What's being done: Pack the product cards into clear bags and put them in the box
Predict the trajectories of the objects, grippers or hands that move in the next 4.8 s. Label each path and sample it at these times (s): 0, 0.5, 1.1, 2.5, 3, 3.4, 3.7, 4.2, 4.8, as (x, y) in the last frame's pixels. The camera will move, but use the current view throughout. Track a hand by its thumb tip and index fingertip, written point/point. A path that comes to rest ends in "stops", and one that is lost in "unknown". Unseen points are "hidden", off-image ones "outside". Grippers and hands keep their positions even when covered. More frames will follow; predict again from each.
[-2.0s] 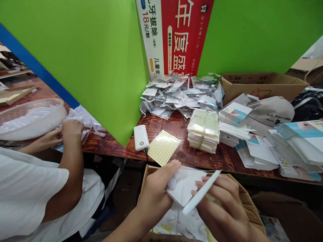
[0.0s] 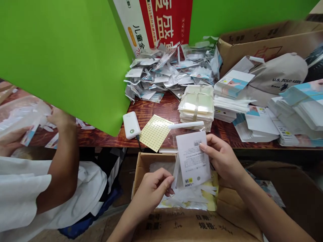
clear bag with product card: (192, 158) (188, 166) (172, 171) (162, 176) (152, 167) (169, 191) (174, 201) (177, 201) (180, 183)
white adhesive backing strip: (186, 125) (179, 135) (165, 149) (190, 143) hidden hidden hidden hidden hidden
left hand: (174, 176)/(173, 187) (173, 179)/(177, 183) (163, 166)/(167, 155) (151, 165)/(154, 158) (132, 156)/(135, 153) (159, 166)/(164, 161) (160, 172)/(163, 169) (157, 175)/(163, 176) (178, 191)/(166, 152)
right hand: (200, 145)/(200, 147) (196, 151)/(197, 153) (181, 162)/(184, 157) (204, 140)/(201, 141) (186, 176)/(185, 183) (180, 164)/(175, 162) (186, 169)/(180, 167) (190, 170)/(181, 170) (182, 169)/(176, 149)

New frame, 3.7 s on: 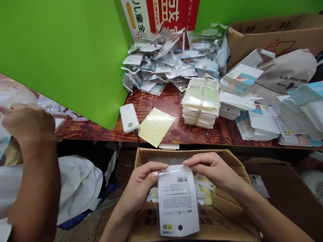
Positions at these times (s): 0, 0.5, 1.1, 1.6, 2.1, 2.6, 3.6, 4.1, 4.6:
clear bag with product card: (178, 200) (180, 200) (183, 182) (293, 191) hidden hidden hidden hidden hidden
clear bag with product card: hidden hidden hidden hidden (159, 81) (211, 154) (195, 165) (181, 176) (179, 187)
white adhesive backing strip: hidden hidden hidden hidden hidden hidden (217, 144) (182, 139) hidden
left hand: (162, 170)/(165, 167) (158, 172)/(164, 173) (181, 190)/(168, 149) (175, 127)/(175, 116) (168, 74)/(165, 69) (186, 165)/(213, 167) (190, 174)/(199, 151) (176, 155)/(180, 142) (182, 160)/(188, 147)
right hand: (190, 167)/(183, 165) (194, 168)/(185, 168) (186, 167)/(180, 146) (283, 163)/(248, 143) (236, 157)/(205, 148) (195, 153)/(207, 125) (208, 172)/(196, 175) (190, 150)/(183, 142) (185, 150)/(179, 151)

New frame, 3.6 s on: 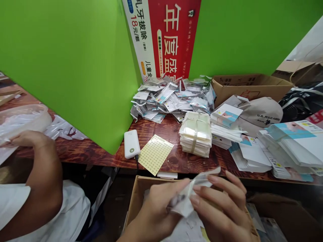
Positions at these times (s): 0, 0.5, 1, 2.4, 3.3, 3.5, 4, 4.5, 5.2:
clear bag with product card: (191, 195) (179, 207) (177, 222) (166, 176) (183, 210) (180, 210) (188, 211) hidden hidden
clear bag with product card: hidden hidden hidden hidden (204, 113) (204, 113) (204, 113) (204, 113) (180, 172)
white adhesive backing strip: (208, 173) (179, 168) hidden (194, 206) hidden hidden hidden hidden hidden
left hand: (187, 206)/(194, 181) (175, 184)/(178, 171) (180, 190)/(185, 176) (149, 160)/(148, 160) (163, 179)/(167, 182) (163, 176)/(165, 180) (185, 215)/(176, 170) (162, 177)/(175, 167) (167, 179)/(147, 160)
right hand: (200, 201)/(191, 203) (186, 179)/(180, 171) (182, 180)/(177, 180) (197, 197)/(194, 203) (201, 181)/(192, 182) (195, 184)/(189, 182) (190, 188)/(184, 165) (256, 170)/(217, 166) (201, 169)/(192, 173)

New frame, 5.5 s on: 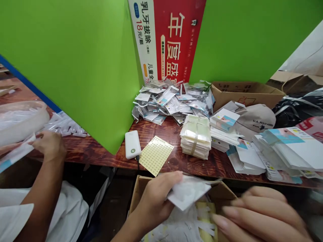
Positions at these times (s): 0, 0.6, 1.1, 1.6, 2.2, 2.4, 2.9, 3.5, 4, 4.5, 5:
clear bag with product card: (188, 191) (180, 183) (185, 189) (177, 206) (175, 195) (166, 183) (173, 193) (165, 184) (177, 202) (178, 209) (177, 209)
white adhesive backing strip: (213, 182) (203, 187) (203, 167) (172, 166) (217, 157) (189, 173) (183, 193) (175, 223) hidden hidden hidden
left hand: (178, 193)/(185, 177) (163, 183)/(174, 167) (182, 198)/(187, 175) (175, 186)/(175, 167) (170, 180)/(170, 168) (157, 166)/(156, 163) (166, 172)/(164, 163) (157, 166)/(155, 161) (167, 175)/(167, 168) (164, 177)/(166, 179) (160, 177)/(165, 182)

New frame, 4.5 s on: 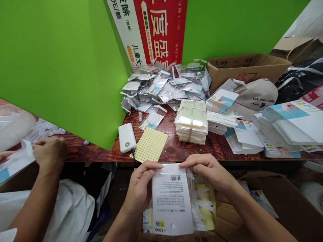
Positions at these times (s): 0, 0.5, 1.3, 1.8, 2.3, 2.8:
clear bag with product card: (172, 200) (171, 199) (187, 197) hidden hidden hidden
clear bag with product card: (152, 120) (152, 120) (152, 120) (156, 117) (160, 114) (182, 133)
left hand: (157, 169)/(160, 170) (154, 169)/(159, 173) (184, 206)/(178, 164) (160, 120)/(157, 114) (162, 118)/(161, 111) (178, 146)/(170, 122)
right hand: (192, 169)/(181, 169) (187, 165)/(178, 166) (184, 178)/(172, 162) (233, 143)/(213, 140) (207, 143)/(195, 143) (181, 156)/(190, 133)

